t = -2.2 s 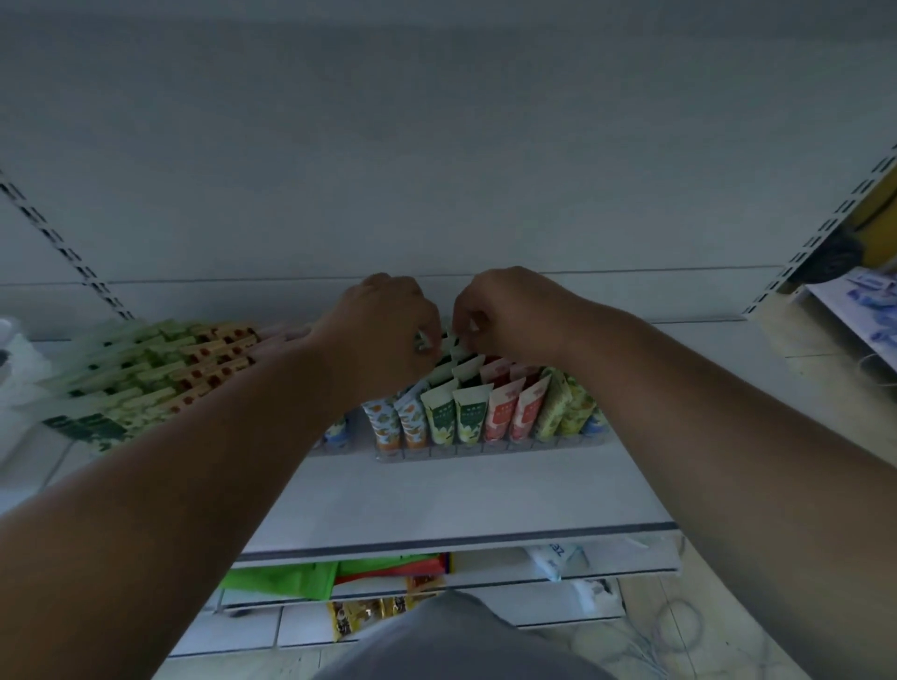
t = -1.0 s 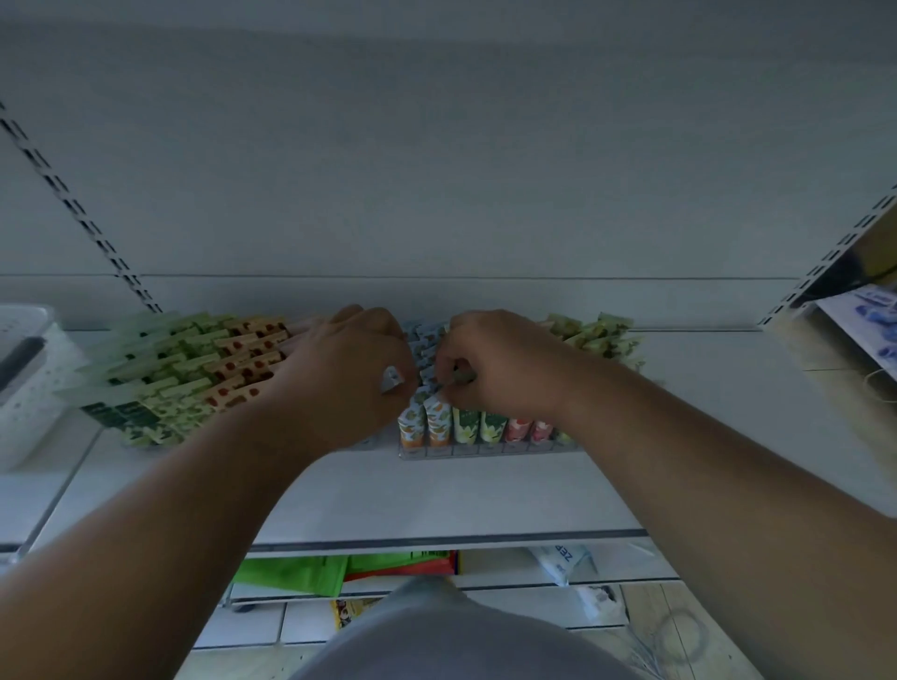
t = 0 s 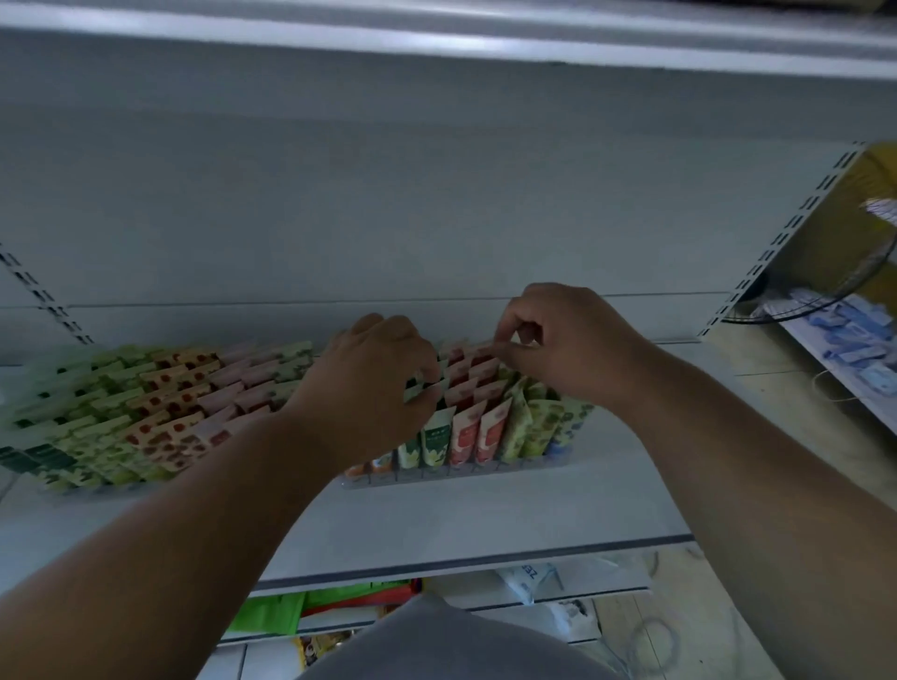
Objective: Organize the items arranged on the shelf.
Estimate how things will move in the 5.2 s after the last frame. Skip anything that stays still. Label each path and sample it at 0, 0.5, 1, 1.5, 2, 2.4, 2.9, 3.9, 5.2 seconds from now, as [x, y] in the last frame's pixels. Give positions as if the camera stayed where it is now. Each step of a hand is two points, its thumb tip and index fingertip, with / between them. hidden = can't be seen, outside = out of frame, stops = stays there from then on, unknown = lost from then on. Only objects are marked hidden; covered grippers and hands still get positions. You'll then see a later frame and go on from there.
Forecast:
left hand: [430, 388]/[429, 378] [420, 413]/[412, 402] [407, 416]/[404, 403] [400, 422]/[406, 406] [429, 401]/[434, 389] [467, 372]/[470, 362] [490, 348]/[488, 344] [488, 338]/[480, 336] [465, 343]/[469, 344]
right hand: [493, 347]/[499, 345] [441, 405]/[455, 401] [445, 408]/[442, 408] [443, 412]/[442, 412] [475, 370]/[476, 365] [514, 354]/[508, 350] [515, 345]/[510, 344] stops

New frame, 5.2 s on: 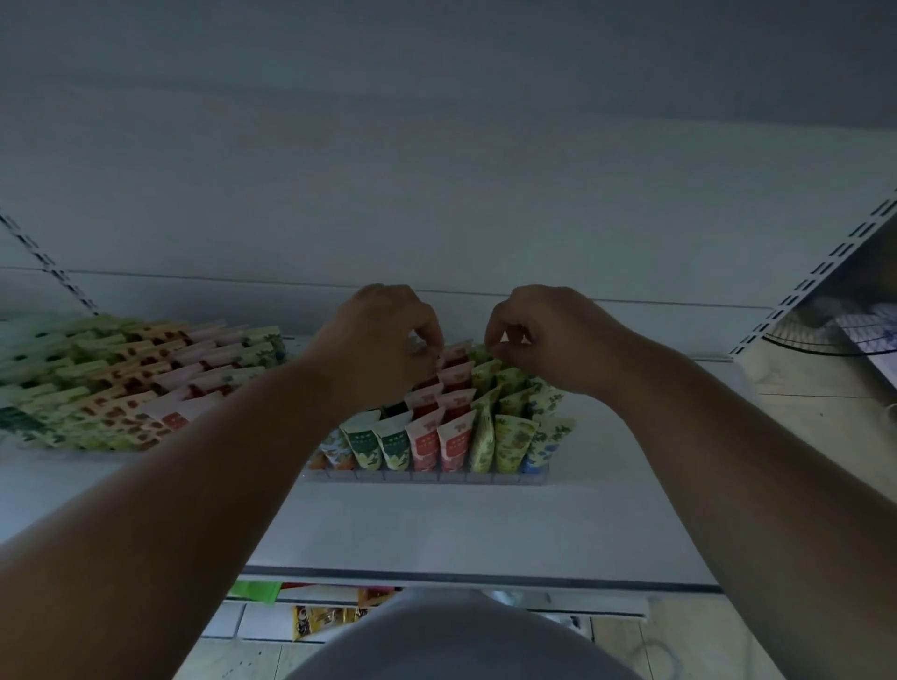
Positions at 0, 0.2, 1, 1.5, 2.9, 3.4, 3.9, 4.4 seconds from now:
left hand: [435, 344]/[439, 346] [470, 352]/[474, 350] [481, 363]/[484, 356] [475, 364]/[482, 357] [446, 417]/[444, 410] [462, 427]/[468, 413] [467, 422]/[474, 421] [492, 397]/[492, 401]
right hand: [491, 346]/[486, 343] [512, 342]/[507, 337] [520, 351]/[517, 346] [520, 361]/[518, 368] [494, 426]/[480, 419] [484, 429]/[495, 408] [513, 427]/[508, 428] [561, 384]/[565, 378]

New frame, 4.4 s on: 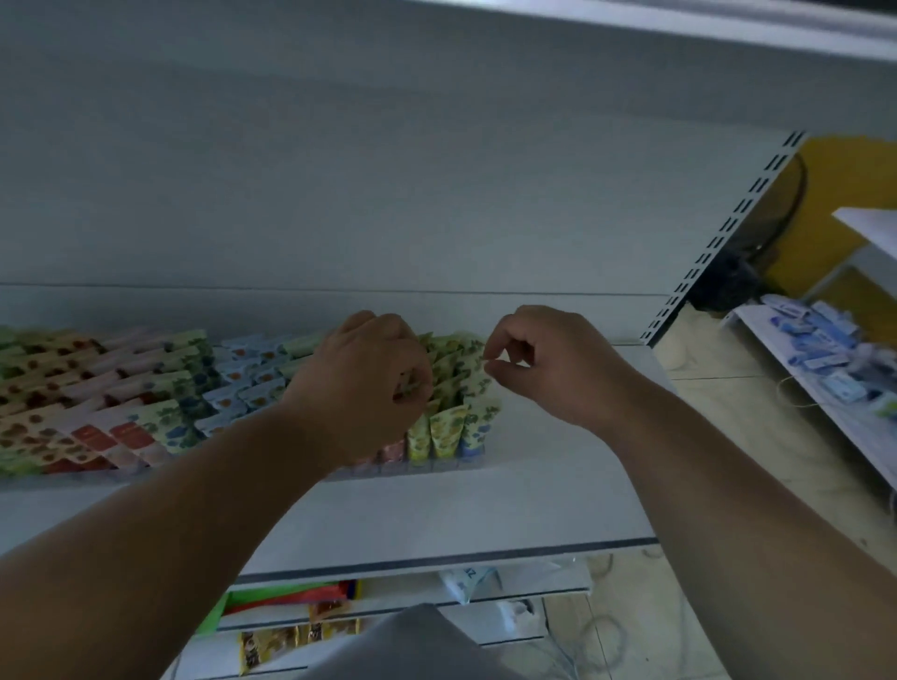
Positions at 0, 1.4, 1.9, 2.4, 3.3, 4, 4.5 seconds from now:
left hand: [423, 384]/[424, 387] [446, 327]/[442, 329] [453, 340]/[457, 335] [451, 348]/[448, 348] [450, 371]/[451, 375] [443, 407]/[445, 407] [449, 409]/[442, 402]
right hand: [487, 367]/[490, 362] [477, 332]/[472, 338] [479, 333]/[478, 325] [474, 353]/[473, 348] [478, 378]/[479, 378] [493, 412]/[491, 415] [480, 410]/[480, 399]

